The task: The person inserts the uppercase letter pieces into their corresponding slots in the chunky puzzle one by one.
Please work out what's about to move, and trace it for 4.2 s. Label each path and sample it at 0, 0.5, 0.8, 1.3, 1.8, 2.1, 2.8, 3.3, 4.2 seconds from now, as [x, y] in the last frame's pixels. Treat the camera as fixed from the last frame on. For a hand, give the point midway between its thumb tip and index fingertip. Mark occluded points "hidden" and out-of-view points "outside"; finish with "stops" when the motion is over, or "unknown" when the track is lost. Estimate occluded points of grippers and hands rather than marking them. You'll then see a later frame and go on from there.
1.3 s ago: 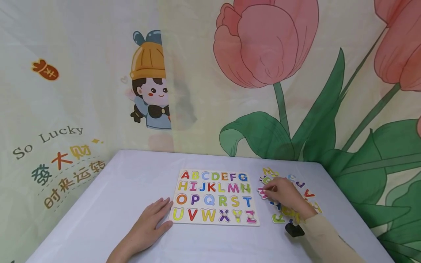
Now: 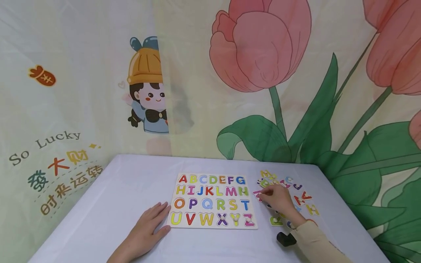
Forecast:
pink letter M piece: [259, 195] [250, 192] [238, 190] [230, 190] stops
green letter D piece: [264, 183] [264, 183] [264, 183] [264, 183] [264, 183] [264, 183] [265, 182] [263, 181] [213, 179]
right hand: [259, 196] [250, 192] [238, 190] [228, 191] [229, 191] [246, 180] [266, 185] [263, 183] [212, 181]

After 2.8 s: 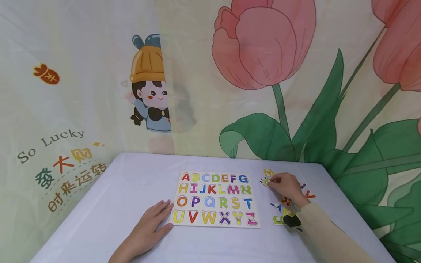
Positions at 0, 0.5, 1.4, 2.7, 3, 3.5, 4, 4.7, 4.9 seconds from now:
green letter D piece: [268, 181] [266, 180] [216, 178] stops
right hand: [269, 184] [266, 182] [214, 179] [232, 177] [256, 176] [262, 182] [260, 182] [258, 185] [258, 186]

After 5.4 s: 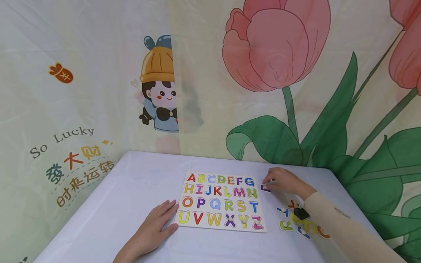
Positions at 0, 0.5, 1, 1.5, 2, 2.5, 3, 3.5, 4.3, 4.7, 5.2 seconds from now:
purple letter F piece: [265, 188] [265, 188] [263, 189] [257, 182] [241, 180] stops
right hand: [264, 188] [263, 190] [261, 189] [255, 181] [240, 179] [238, 180] [238, 181] [238, 181] [278, 168] [278, 176] [275, 177]

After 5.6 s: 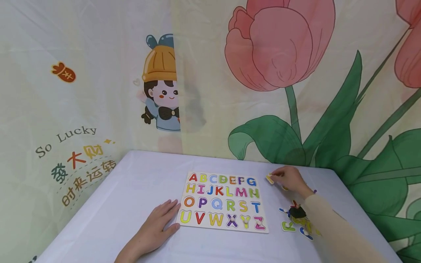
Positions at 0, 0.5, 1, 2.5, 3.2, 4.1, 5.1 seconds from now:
yellow letter W piece: [270, 179] [270, 191] [270, 191] [268, 188] [266, 189] [265, 189] [238, 183]
right hand: [270, 178] [267, 192] [268, 185] [267, 189] [265, 191] [267, 191] [239, 185]

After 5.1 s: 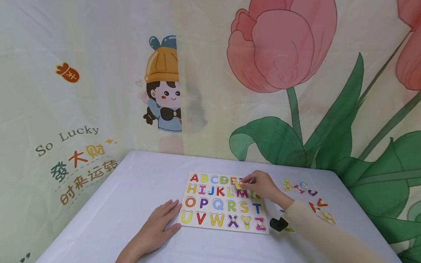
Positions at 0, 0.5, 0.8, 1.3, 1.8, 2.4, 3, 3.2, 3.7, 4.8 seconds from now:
yellow letter W piece: [239, 183] [231, 192] [226, 202] [216, 217] stops
blue letter T piece: [287, 213] [287, 213] [287, 213] [287, 213] [287, 213] [287, 213] [287, 213] [287, 213] [286, 213] [277, 209]
right hand: [240, 186] [231, 195] [226, 204] [216, 217] [213, 221] [213, 222] [232, 215] [253, 212] [285, 214] [273, 211]

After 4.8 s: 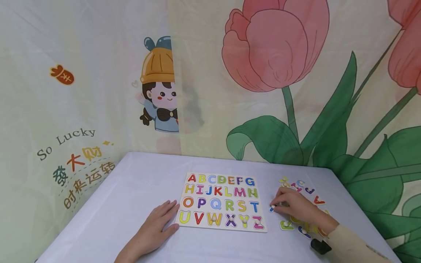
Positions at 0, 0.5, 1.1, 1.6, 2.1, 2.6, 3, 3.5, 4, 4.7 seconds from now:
blue letter T piece: [274, 207] [274, 206] [274, 206] [266, 206] [256, 206] stops
right hand: [271, 209] [273, 206] [271, 210] [266, 208] [255, 207] [254, 208] [254, 208] [264, 198] [282, 185] [282, 187]

